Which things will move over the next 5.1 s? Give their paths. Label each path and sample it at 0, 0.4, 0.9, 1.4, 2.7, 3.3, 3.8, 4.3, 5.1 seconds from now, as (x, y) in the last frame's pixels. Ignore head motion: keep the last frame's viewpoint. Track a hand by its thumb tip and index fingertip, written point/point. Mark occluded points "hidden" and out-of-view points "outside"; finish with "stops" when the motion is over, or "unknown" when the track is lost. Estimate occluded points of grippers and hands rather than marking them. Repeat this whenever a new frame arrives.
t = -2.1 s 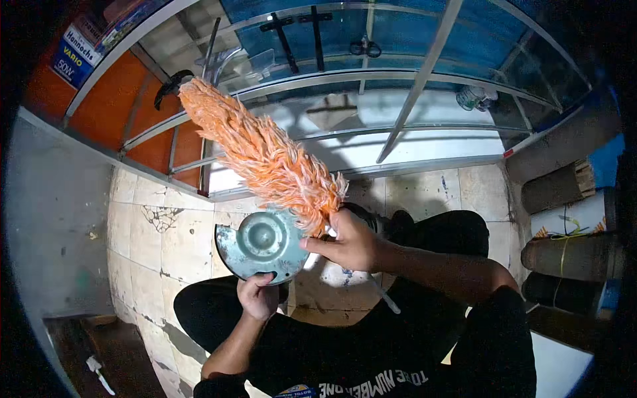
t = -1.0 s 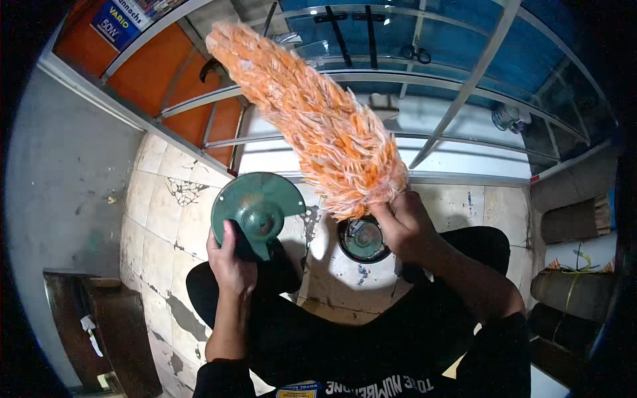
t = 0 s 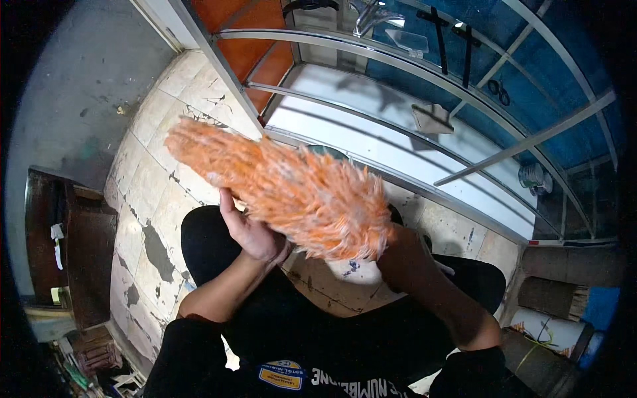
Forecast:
orange and white duster: (291, 189) (355, 161) (356, 276) (358, 251) (370, 275) (371, 268) (358, 265) (335, 223) (331, 113)
round green metal cover: (323, 154) (298, 180) (309, 175) (338, 87) (346, 83) stops
rusty round green metal cover: (374, 234) (374, 234) (374, 234) hidden (373, 235) (368, 232) (360, 228) (286, 185) (258, 204)
left hand: (222, 193)/(257, 163) (263, 176)/(271, 162) (286, 165)/(291, 165) (321, 83)/(322, 84) (350, 241)/(356, 237) (367, 236)/(371, 226) (366, 238)/(367, 213) (229, 212)/(304, 155) (200, 197)/(280, 158)
right hand: (376, 252)/(373, 246) (387, 217)/(392, 216) (377, 271)/(381, 274) (387, 268)/(382, 261) (378, 287)/(381, 287) (376, 282)/(379, 281) (377, 279)/(380, 277) (368, 240)/(363, 228) (400, 216)/(399, 194)

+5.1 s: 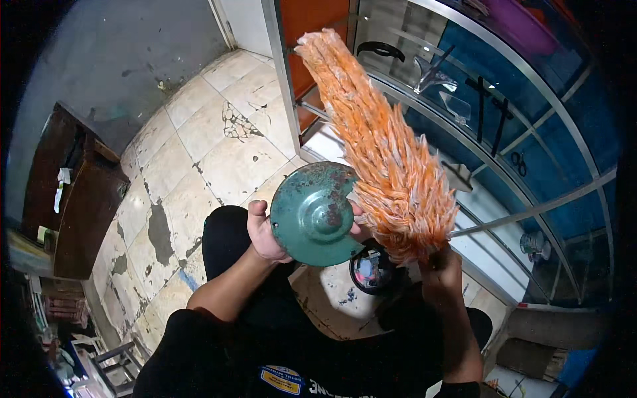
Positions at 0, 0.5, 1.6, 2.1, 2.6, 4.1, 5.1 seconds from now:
orange and white duster: (383, 154) (421, 143) (328, 192) (315, 193) (344, 156) (371, 177) (346, 184)
rusty round green metal cover: (317, 214) (356, 222) hidden (279, 205) (291, 194) (327, 224) (311, 228)
left hand: (262, 193)/(338, 180) (311, 202)/(381, 194) (313, 191)/(355, 186) (258, 176)/(304, 156) (245, 195)/(285, 173) (276, 187)/(330, 184) (272, 190)/(312, 181)
right hand: (421, 252)/(422, 235) (447, 252)/(449, 235) (383, 287)/(382, 276) (383, 285)/(380, 270) (393, 249)/(387, 241) (408, 260)/(400, 254) (379, 278)/(375, 266)

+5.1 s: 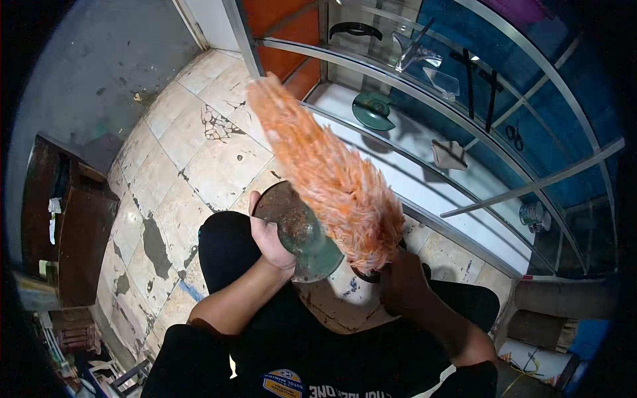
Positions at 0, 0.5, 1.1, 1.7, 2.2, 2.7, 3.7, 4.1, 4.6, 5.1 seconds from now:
orange and white duster: (333, 177) (339, 169) (321, 185) (280, 204) (381, 174) (363, 282) (359, 265) (373, 252) (392, 248) (392, 250)
rusty round green metal cover: (301, 231) (310, 234) (294, 231) (293, 216) (292, 204) (315, 161) (330, 94) stops
left hand: (254, 196)/(295, 180) (259, 202)/(303, 189) (249, 197)/(289, 179) (275, 184)/(320, 172) (257, 166)/(283, 185) (292, 158)/(299, 156) (315, 81)/(312, 96) (374, 192)/(358, 173) outside outside
right hand: (379, 273)/(373, 261) (388, 269)/(381, 255) (386, 269)/(380, 252) (364, 292)/(368, 292) (416, 235)/(416, 229) (380, 292)/(380, 292) (353, 281)/(348, 282) (394, 265)/(391, 263) (419, 257)/(422, 252) (422, 259)/(424, 256)

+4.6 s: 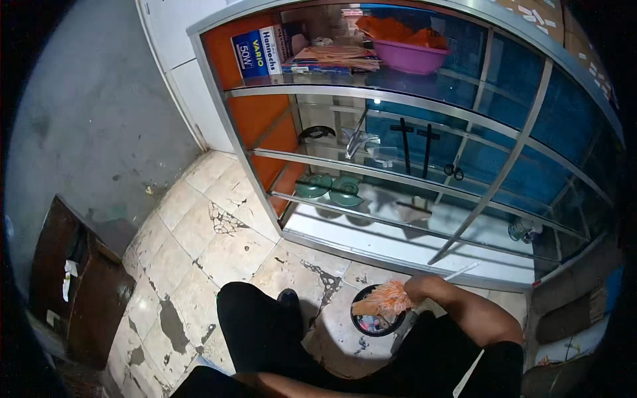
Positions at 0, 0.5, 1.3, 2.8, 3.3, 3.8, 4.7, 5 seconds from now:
orange and white duster: (385, 299) (387, 302) (388, 295) (399, 277) stops
left hand: outside outside outside (363, 310)/(354, 308) (368, 314)/(365, 316) (372, 313)/(363, 311) (367, 321)/(366, 310) (368, 318)/(369, 310)
right hand: (411, 300)/(414, 296) (415, 302)/(417, 300) (414, 299)/(419, 294) (426, 288)/(424, 288) (410, 286)/(417, 284) stops

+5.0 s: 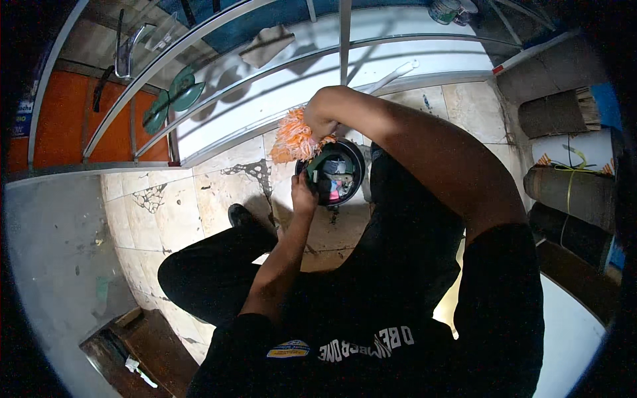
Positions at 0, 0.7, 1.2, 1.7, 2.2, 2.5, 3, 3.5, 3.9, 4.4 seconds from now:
orange and white duster: (295, 136) (295, 136) (293, 134) (247, 125) (194, 184) (183, 222) (195, 143) (183, 176) (191, 165) (187, 155)
curved green metal strip: (318, 162) (336, 169) (335, 159) (256, 194) (187, 228) (163, 234) (130, 243) (147, 228) (143, 224) (124, 220)
left hand: (314, 185)/(309, 176) (319, 187)/(314, 174) (310, 181)/(308, 166) (251, 219)/(245, 197) (143, 252)/(180, 204) (135, 273)/(147, 220) (119, 266)/(138, 245) (143, 243)/(149, 249) (136, 249)/(145, 258) (123, 265)/(135, 251)
right hand: (315, 143)/(330, 129) (317, 143)/(331, 131) (315, 141)/(331, 128) (291, 121)/(300, 112) (261, 193)/(261, 190) (244, 226)/(240, 223) (297, 152)/(293, 137) (258, 190)/(247, 193) (265, 182)/(268, 179) (258, 168)/(259, 165)

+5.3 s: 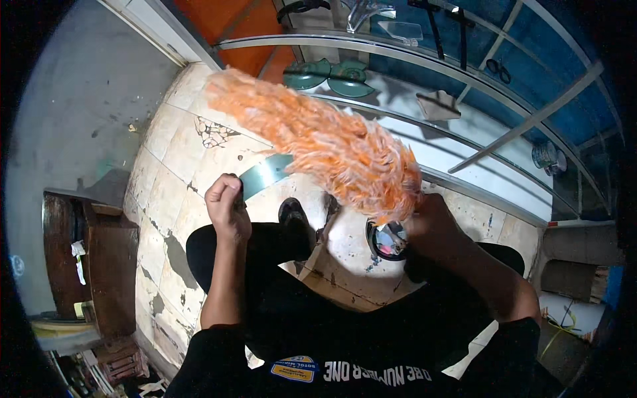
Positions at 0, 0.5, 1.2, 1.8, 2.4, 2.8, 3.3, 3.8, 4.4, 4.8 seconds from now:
orange and white duster: (328, 144) (341, 130) (350, 148) (355, 126) (360, 162) (366, 142) (359, 123) (350, 124) (367, 210) (364, 193)
curved green metal strip: (265, 173) (260, 152) (253, 135) (351, 161) (277, 175) (240, 158) (262, 188) (250, 207) (258, 127) (255, 126)
left hand: (232, 179)/(240, 192) (213, 177)/(232, 180) (196, 177)/(223, 173) (310, 193)/(333, 203) (264, 169)/(296, 174) (225, 170)/(261, 166) (230, 169)/(277, 181) (193, 179)/(268, 161) (208, 168)/(235, 171) (207, 171)/(238, 159)
right hand: (396, 216)/(391, 210) (407, 201)/(397, 196) (403, 198)/(398, 191) (413, 165)/(400, 193) (395, 206)/(396, 196) (454, 189)/(454, 184) (442, 177)/(451, 167) (448, 183)/(449, 174) (458, 217)/(462, 209) (457, 209)/(456, 199)

